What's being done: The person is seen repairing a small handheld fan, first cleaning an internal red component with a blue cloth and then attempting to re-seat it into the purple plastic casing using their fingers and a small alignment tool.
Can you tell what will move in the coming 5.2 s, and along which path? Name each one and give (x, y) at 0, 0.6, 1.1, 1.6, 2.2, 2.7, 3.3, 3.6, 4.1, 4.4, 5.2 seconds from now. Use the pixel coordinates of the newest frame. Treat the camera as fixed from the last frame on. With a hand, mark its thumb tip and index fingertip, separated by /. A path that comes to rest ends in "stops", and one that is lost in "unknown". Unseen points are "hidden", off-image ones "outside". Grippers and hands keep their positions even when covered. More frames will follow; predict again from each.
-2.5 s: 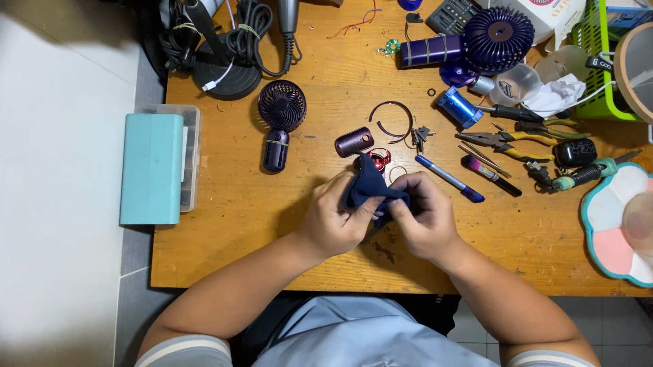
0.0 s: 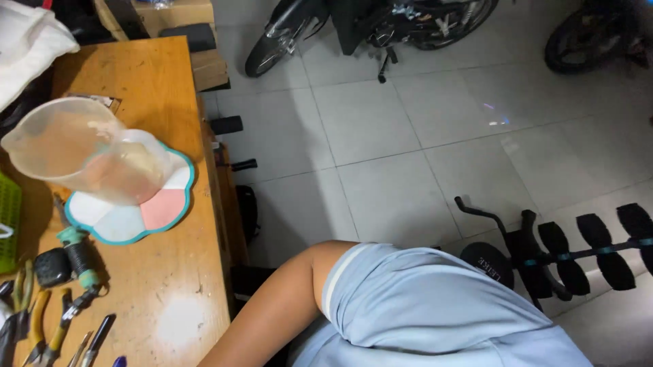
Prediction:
dark blue cloth: hidden (224, 288) (277, 280) (281, 280) (272, 283) (263, 270) (256, 273) (238, 266) (265, 262) (267, 263) (266, 281)

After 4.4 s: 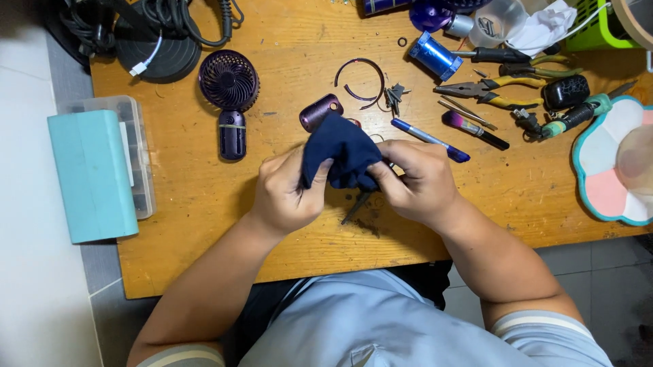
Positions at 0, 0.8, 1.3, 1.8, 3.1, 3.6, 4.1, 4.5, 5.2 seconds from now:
dark blue cloth: (340, 151) (345, 169) (365, 164) (336, 204) (470, 105) (466, 88) stops
plain dark purple casing panel: hidden hidden hidden hidden (342, 138) (414, 133) (374, 171) (353, 173) (355, 170)
left hand: (323, 156)/(326, 167) (322, 162)/(335, 175) (290, 150)/(315, 177) (342, 160)/(347, 186) (323, 160)/(316, 170) (465, 355)/(455, 343) (461, 366)/(448, 365) (515, 351)/(512, 350) (535, 358)/(528, 352)
right hand: (374, 154)/(370, 164) (357, 169)/(343, 166) (386, 151)/(379, 147) (363, 202)/(327, 180) (522, 134)/(516, 71) (424, 128)/(415, 119) (379, 173)/(368, 161) (353, 177)/(341, 165) (357, 171)/(342, 162)

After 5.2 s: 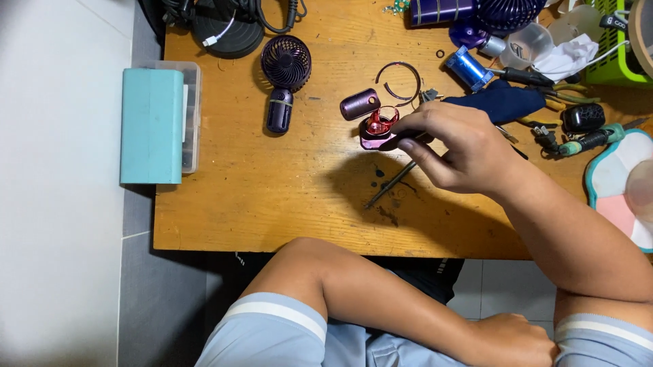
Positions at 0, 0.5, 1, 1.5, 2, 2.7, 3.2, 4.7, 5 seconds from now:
dark blue cloth: (502, 103) (502, 103) (502, 103) (502, 103) (502, 103) (502, 103) (502, 103) (491, 86) (503, 89)
plain dark purple casing panel: (402, 138) (446, 90) (426, 67) (414, 97) hidden hidden hidden hidden hidden
purple casing panel with hole: (359, 104) (359, 104) (359, 104) (359, 104) (359, 104) (359, 104) (359, 104) (357, 98) (347, 79)
left hand: outside/(532, 362) (492, 334)/(490, 336) (400, 151)/(381, 130) (370, 138)/(370, 119) (379, 147)/(374, 117) (371, 146)/(372, 120) (370, 145)/(372, 120) (349, 105)/(347, 83) (340, 87)/(341, 83)
right hand: (403, 139)/(392, 130) (464, 99)/(457, 91) (441, 61)/(429, 48) (421, 92)/(425, 71) (410, 104)/(399, 90) (387, 134)/(395, 104) (388, 130)/(394, 105) (461, 105)/(458, 86) (451, 115)/(468, 96)

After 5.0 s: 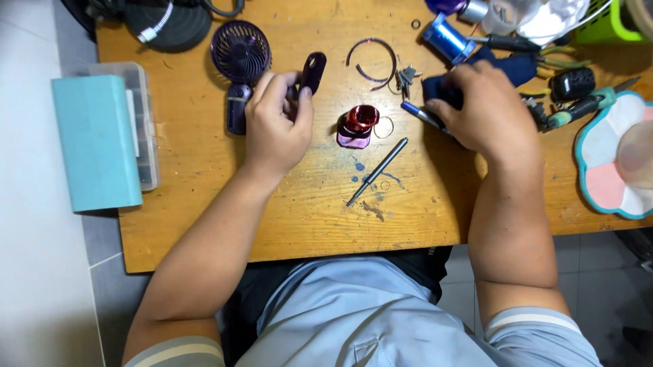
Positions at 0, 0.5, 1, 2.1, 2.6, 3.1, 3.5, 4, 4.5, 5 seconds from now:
dark blue cloth: (485, 76) (485, 58) (474, 122) (487, 29) (516, 63) (392, 191) (389, 186) (381, 179) (365, 161) (366, 162)
purple casing panel with hole: (311, 75) (343, 123) (411, 147) hidden (483, 280) (369, 159) (371, 165) hidden hidden hidden
left hand: (303, 89)/(304, 83) (342, 134)/(332, 144) (404, 161)/(377, 181) (528, 331)/(525, 333) (496, 307)/(509, 293) (371, 150)/(386, 140) (367, 164)/(381, 164) (385, 173)/(375, 166) (362, 150)/(352, 145) (355, 146)/(348, 154)
right hand: (431, 104)/(447, 80) (559, 27)/(550, 31) (563, 114)/(547, 107) outside (557, 13)/(550, 12) (401, 153)/(388, 168) (398, 150)/(404, 128) (408, 161)/(375, 146) (381, 143)/(366, 129) (384, 143)/(366, 138)

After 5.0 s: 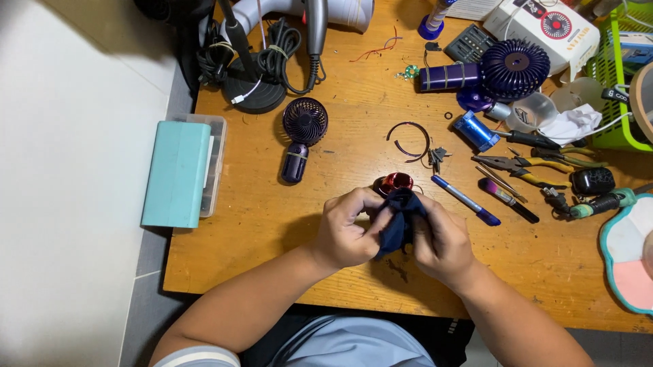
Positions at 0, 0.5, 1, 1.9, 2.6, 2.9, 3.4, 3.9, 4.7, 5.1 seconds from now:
dark blue cloth: (399, 220) (403, 216) (409, 216) (407, 194) (403, 220) (409, 228) (420, 229) (414, 223) stops
small purple handheld fan: (302, 136) (302, 136) (302, 136) (302, 136) (351, 133) (364, 132) stops
left hand: (390, 205)/(383, 211) (388, 201)/(396, 202) (389, 201)/(395, 197) (391, 206)/(387, 204) (343, 168)/(341, 139) (361, 154)/(355, 132) (421, 247)/(402, 237) (405, 222)/(395, 219) stops
right hand: (415, 207)/(400, 200) (414, 205)/(404, 209) (418, 202)/(413, 202) (443, 205)/(435, 176) (432, 204)/(433, 202) (430, 204)/(423, 193) (433, 209)/(416, 213) (436, 208)/(414, 194) (425, 211)/(421, 201) (419, 214)/(417, 202)

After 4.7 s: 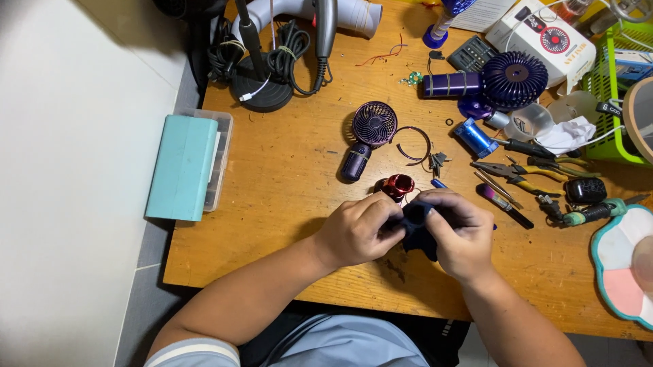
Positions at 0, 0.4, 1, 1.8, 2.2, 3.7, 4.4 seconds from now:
dark blue cloth: (417, 226) (415, 226) (416, 222) (413, 225) (401, 228) (400, 236) (398, 236)
left hand: (405, 219)/(397, 217) (405, 222)/(397, 214) (410, 230)/(391, 215) (369, 258)/(394, 251) outside outside outside
right hand: (427, 214)/(424, 204) (421, 216)/(420, 204) (432, 207)/(425, 203) (431, 211)/(420, 221) (421, 216)/(412, 222) (416, 225)/(406, 231) (415, 225)/(405, 229)

